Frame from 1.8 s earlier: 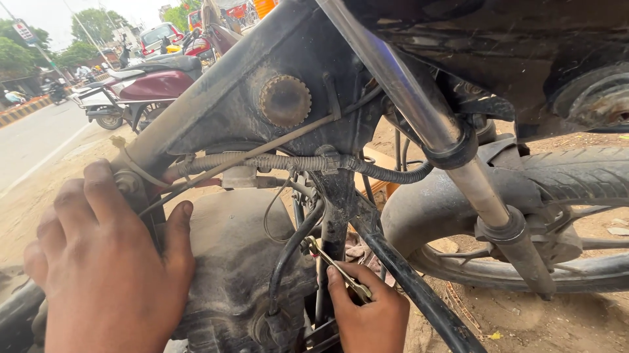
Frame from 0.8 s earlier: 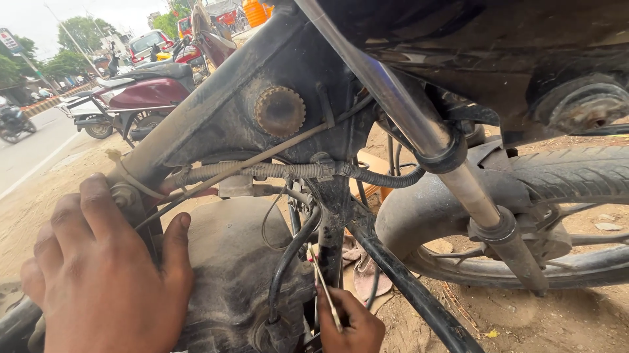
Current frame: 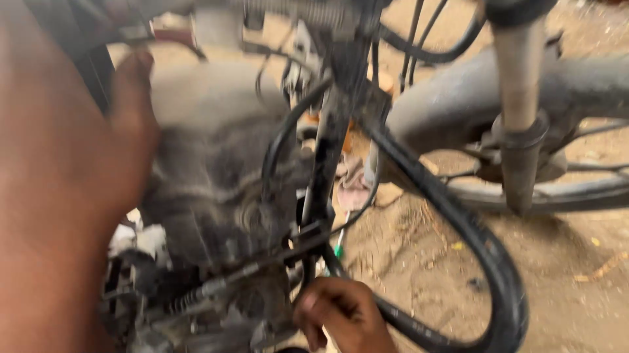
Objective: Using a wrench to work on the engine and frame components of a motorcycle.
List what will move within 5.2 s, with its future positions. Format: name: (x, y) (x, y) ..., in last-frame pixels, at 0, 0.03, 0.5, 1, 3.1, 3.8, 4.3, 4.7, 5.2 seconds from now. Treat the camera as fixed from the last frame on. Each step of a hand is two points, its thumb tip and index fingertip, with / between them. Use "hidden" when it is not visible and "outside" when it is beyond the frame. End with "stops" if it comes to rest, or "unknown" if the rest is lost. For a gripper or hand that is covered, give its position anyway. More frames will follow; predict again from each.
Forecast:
metal open-end wrench: (315, 275) (315, 277) (317, 305) (313, 318) hidden (338, 116) (328, 77) (356, 164) (346, 159)
left hand: (132, 75)/(64, 36) (131, 79)/(86, 55) unknown
right hand: (311, 297)/(313, 313) (303, 320)/(308, 342) (326, 303)/(333, 303) (324, 312)/(322, 311) (324, 300)/(325, 302) (337, 117)/(328, 110) (326, 88)/(313, 85) (345, 162)/(345, 160) (361, 179)/(365, 162)

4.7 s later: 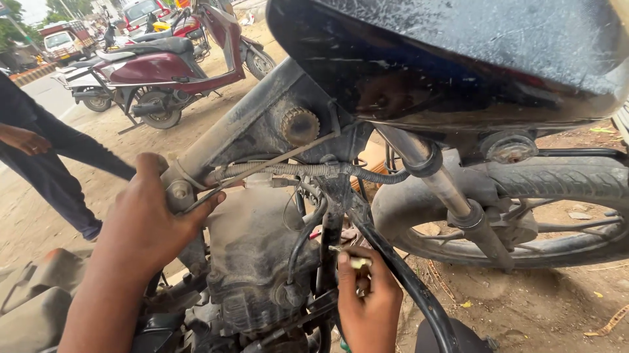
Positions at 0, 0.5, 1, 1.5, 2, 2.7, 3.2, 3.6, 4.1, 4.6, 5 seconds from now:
metal open-end wrench: (351, 258) (345, 254) (336, 239) (330, 208) (328, 239) (335, 258) (330, 231) (328, 207) (332, 266) (335, 240) (335, 243)
right hand: (343, 259)/(344, 255) (356, 268)/(358, 254) (341, 244)/(344, 236) (325, 212)/(327, 212) (325, 242)/(328, 242) (341, 276)/(339, 262) (326, 237)/(325, 232) (324, 210)/(322, 213) (333, 273)/(331, 262) (338, 244)/(330, 237) (338, 250)/(331, 242)

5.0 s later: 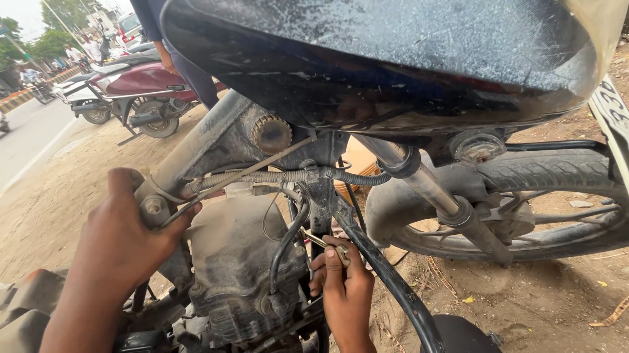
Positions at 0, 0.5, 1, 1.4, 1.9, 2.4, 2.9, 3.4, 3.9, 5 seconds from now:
metal open-end wrench: (325, 245) (337, 272) (364, 273) outside (320, 260) (308, 245) (309, 251) (307, 248) (309, 252) (304, 241)
right hand: (329, 253)/(322, 244) (390, 275)/(355, 265) (365, 287)/(337, 292) (369, 293)/(342, 295) (327, 276)/(326, 255) (312, 253)/(310, 243) (313, 253)/(311, 242) (316, 268)/(310, 242) (316, 269)/(312, 249) (314, 241)/(308, 231)

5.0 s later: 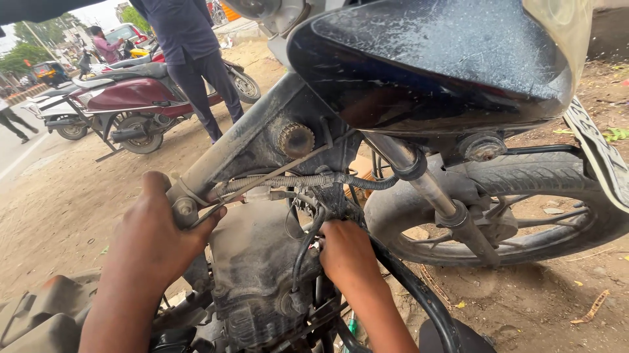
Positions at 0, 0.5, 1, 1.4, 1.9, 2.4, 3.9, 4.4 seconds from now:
metal open-end wrench: (317, 243) (326, 256) (321, 242) (317, 244) (316, 244) (319, 249) (316, 256) (318, 254)
left hand: (220, 214)/(166, 199) (221, 216)/(167, 196) (222, 214)/(168, 194) (217, 215)/(166, 197) (215, 213)/(163, 198) (215, 214)/(161, 192) (214, 216)/(157, 190) (215, 217)/(163, 191)
right hand: (328, 242)/(322, 233) (337, 280)/(330, 253) (337, 258)/(326, 242) (328, 251)/(315, 241) (328, 244)/(326, 238) (337, 284)/(327, 250) (329, 279)/(318, 247) (333, 287)/(327, 257)

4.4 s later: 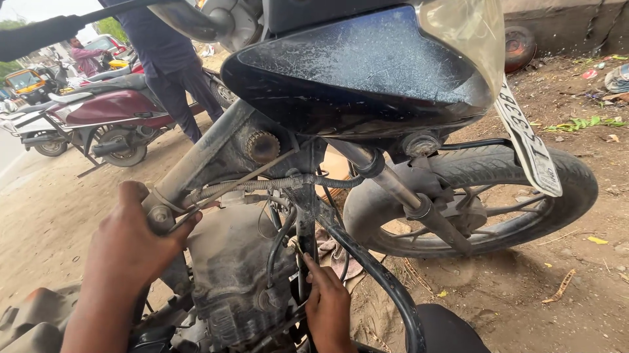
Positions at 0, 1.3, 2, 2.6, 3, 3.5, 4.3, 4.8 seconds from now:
metal open-end wrench: (300, 253) (297, 253) (296, 246) (296, 240) (296, 237) (298, 235) (306, 226) (304, 216)
right hand: (316, 284)/(308, 255) (309, 277)/(300, 248) (317, 269)/(304, 246) (307, 237)/(303, 235) (308, 241)/(298, 235) (304, 239)/(305, 235) (305, 224)/(304, 223) (300, 218)/(300, 220)

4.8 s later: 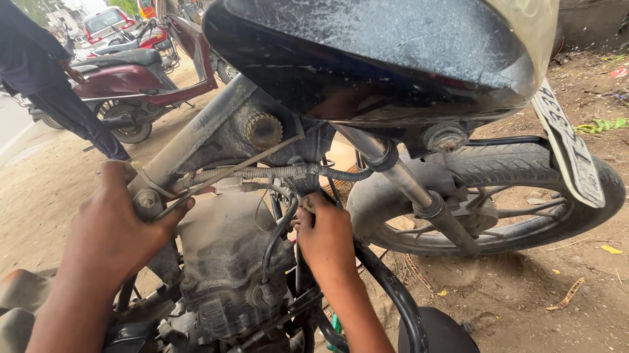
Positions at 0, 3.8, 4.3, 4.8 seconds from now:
metal open-end wrench: (304, 207) hidden hidden (316, 300)
right hand: (299, 210)/(299, 211) (269, 225)/(275, 234) (269, 229)/(272, 237) (287, 247)/(303, 239)

